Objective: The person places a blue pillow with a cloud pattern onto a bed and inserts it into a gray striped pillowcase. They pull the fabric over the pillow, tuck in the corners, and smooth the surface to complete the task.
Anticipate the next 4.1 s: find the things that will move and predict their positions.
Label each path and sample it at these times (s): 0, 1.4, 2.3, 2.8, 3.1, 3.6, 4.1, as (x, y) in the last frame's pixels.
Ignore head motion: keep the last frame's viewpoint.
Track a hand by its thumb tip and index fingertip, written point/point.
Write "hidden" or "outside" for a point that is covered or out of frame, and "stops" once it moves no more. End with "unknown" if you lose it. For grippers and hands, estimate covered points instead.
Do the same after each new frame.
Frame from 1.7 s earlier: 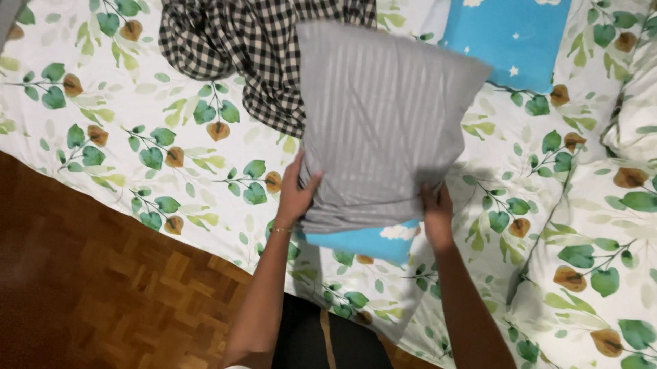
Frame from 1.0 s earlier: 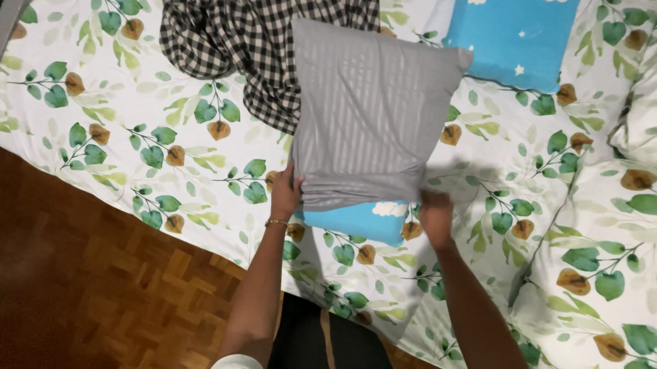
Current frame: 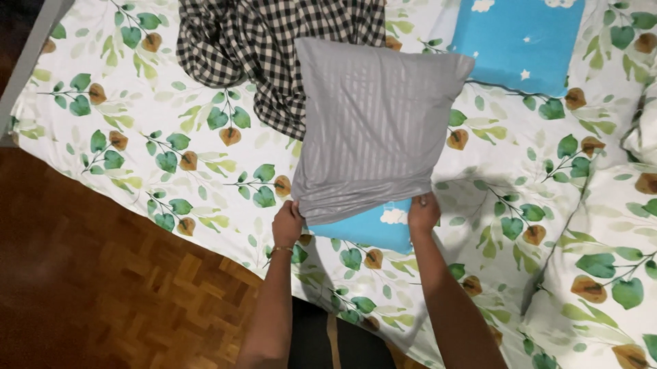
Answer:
gray striped pillowcase: (372, 125) (383, 115) (383, 140) (380, 104) (353, 111) (357, 126) (347, 136)
blue cloud-pattern pillow: (365, 228) (356, 213) (362, 246) (351, 218) (354, 214) hidden hidden
left hand: (296, 202)/(297, 211) (304, 194)/(309, 186) (291, 216)/(294, 211) (298, 201)/(303, 189) (298, 214)/(293, 204) (286, 194)/(289, 197) (279, 204)/(278, 207)
right hand: (418, 195)/(423, 192) (399, 216)/(410, 208) (396, 260)/(396, 251) (382, 206)/(401, 195) (384, 201)/(402, 186) (349, 243)/(344, 241) (346, 239)/(348, 236)

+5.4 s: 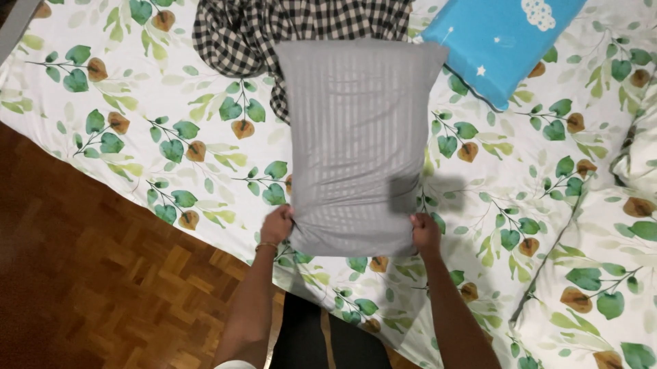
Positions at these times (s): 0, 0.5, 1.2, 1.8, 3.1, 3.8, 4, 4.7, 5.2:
gray striped pillowcase: (358, 146) (362, 151) (362, 85) (351, 116) (341, 75) (347, 119) stops
left hand: (290, 216)/(292, 209) (298, 205)/(298, 206) (305, 162)/(287, 149) (296, 191)/(287, 199) (337, 184)/(316, 157) (306, 198)/(311, 188) (302, 205)/(306, 199) (283, 216)/(289, 216) (277, 222)/(282, 220)
right hand: (413, 216)/(415, 218) (417, 227)/(419, 226) (393, 185)/(427, 164) (398, 219)/(400, 220) (362, 149)/(356, 148) (362, 201)/(373, 185) (363, 206)/(362, 204) (378, 210)/(379, 214) (385, 228)/(388, 234)

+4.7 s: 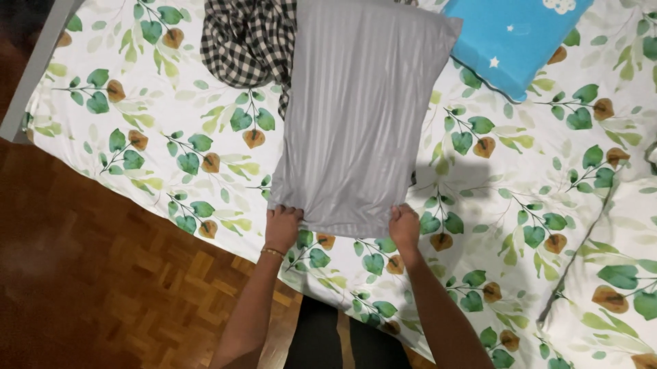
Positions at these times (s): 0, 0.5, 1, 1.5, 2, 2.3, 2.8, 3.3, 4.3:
gray striped pillowcase: (355, 115) (353, 116) (364, 121) (370, 114) (373, 114) (368, 119) (368, 118) (371, 124) (365, 127)
left hand: (296, 219)/(302, 219) (290, 225)/(296, 222) (323, 219)/(324, 207) (316, 229)/(314, 228) (315, 232)/(316, 227) (326, 226)/(320, 226) (325, 91)/(318, 93) (311, 81)/(303, 92) (314, 90)/(308, 98)
right hand: (393, 208)/(394, 212) (401, 226)/(405, 231) (375, 226)/(376, 225) (367, 239)/(369, 236) (390, 199)/(397, 206) (403, 170)/(408, 173) (400, 127)/(401, 130) (422, 128)/(431, 125) (400, 167)/(411, 155)

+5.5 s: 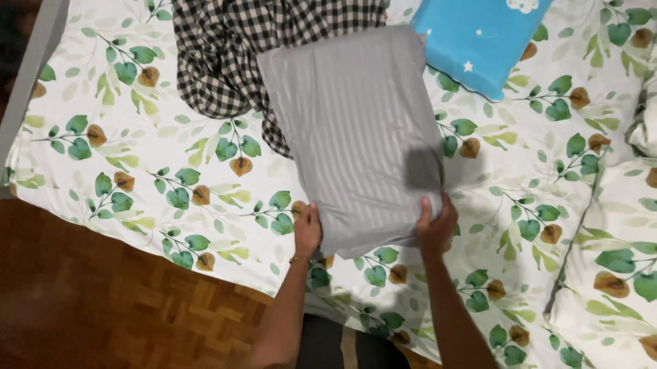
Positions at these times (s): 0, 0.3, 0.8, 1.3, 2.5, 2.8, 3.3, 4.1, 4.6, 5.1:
gray striped pillowcase: (359, 138) (350, 140) (350, 145) (346, 144) (358, 150) (353, 144) (356, 139) (365, 173) (371, 167) (367, 177)
left hand: (315, 205)/(317, 208) (315, 218)/(315, 226) (310, 230)/(311, 242) (331, 251)/(314, 241) (326, 225)/(310, 238) (324, 215)/(306, 224) (327, 239)/(314, 233) (353, 254)/(315, 240) (308, 239)/(305, 241) (353, 248)/(313, 232)
right hand: (422, 199)/(439, 193) (402, 222)/(412, 209) (392, 239)/(391, 238) (409, 231)/(409, 230) (411, 204)/(430, 211) (414, 203)/(434, 201) (418, 227)/(421, 217) (406, 243)/(428, 229) (412, 245)/(423, 236) (393, 248)/(426, 224)

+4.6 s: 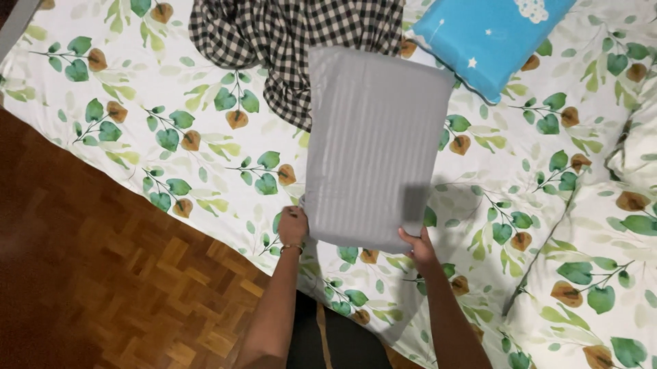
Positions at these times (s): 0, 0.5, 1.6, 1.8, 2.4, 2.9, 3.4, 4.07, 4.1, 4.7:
gray striped pillowcase: (374, 149) (370, 150) (543, 203) (543, 219) (564, 231) (534, 239) (546, 239) (550, 220) stops
left hand: (299, 207)/(295, 210) (344, 213)/(307, 197) (455, 247)/(442, 224) (458, 259)/(440, 240) (515, 257)/(473, 244) (469, 262)/(434, 262) (463, 241)/(448, 230) (520, 139)/(503, 133) (521, 136)/(503, 133) (536, 119)/(522, 135)
right hand: (399, 230)/(411, 225) (382, 222)/(417, 209) (547, 294)/(592, 280) (550, 307)/(582, 299) (552, 301)/(584, 306) (537, 311)/(563, 310) (565, 290)/(609, 292) (641, 186)/(644, 190) (641, 183)/(641, 187) (655, 176)/(634, 187)

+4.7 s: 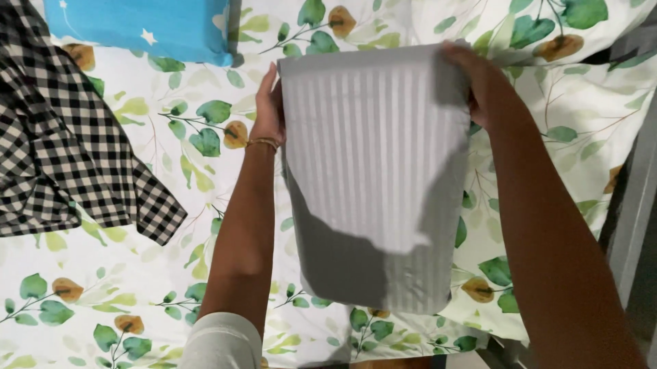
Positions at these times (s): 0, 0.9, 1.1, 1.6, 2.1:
gray striped pillowcase: (374, 172) (380, 185) (384, 188) (392, 200) (389, 191)
left hand: (270, 67)/(301, 73) (291, 167)/(295, 179) (301, 183)/(311, 188) (309, 241)/(320, 246) (316, 248)/(320, 247)
right hand: (447, 50)/(453, 59) (434, 161)/(457, 164) (413, 198)/(443, 191) (427, 248)/(458, 234) (411, 276)/(443, 255)

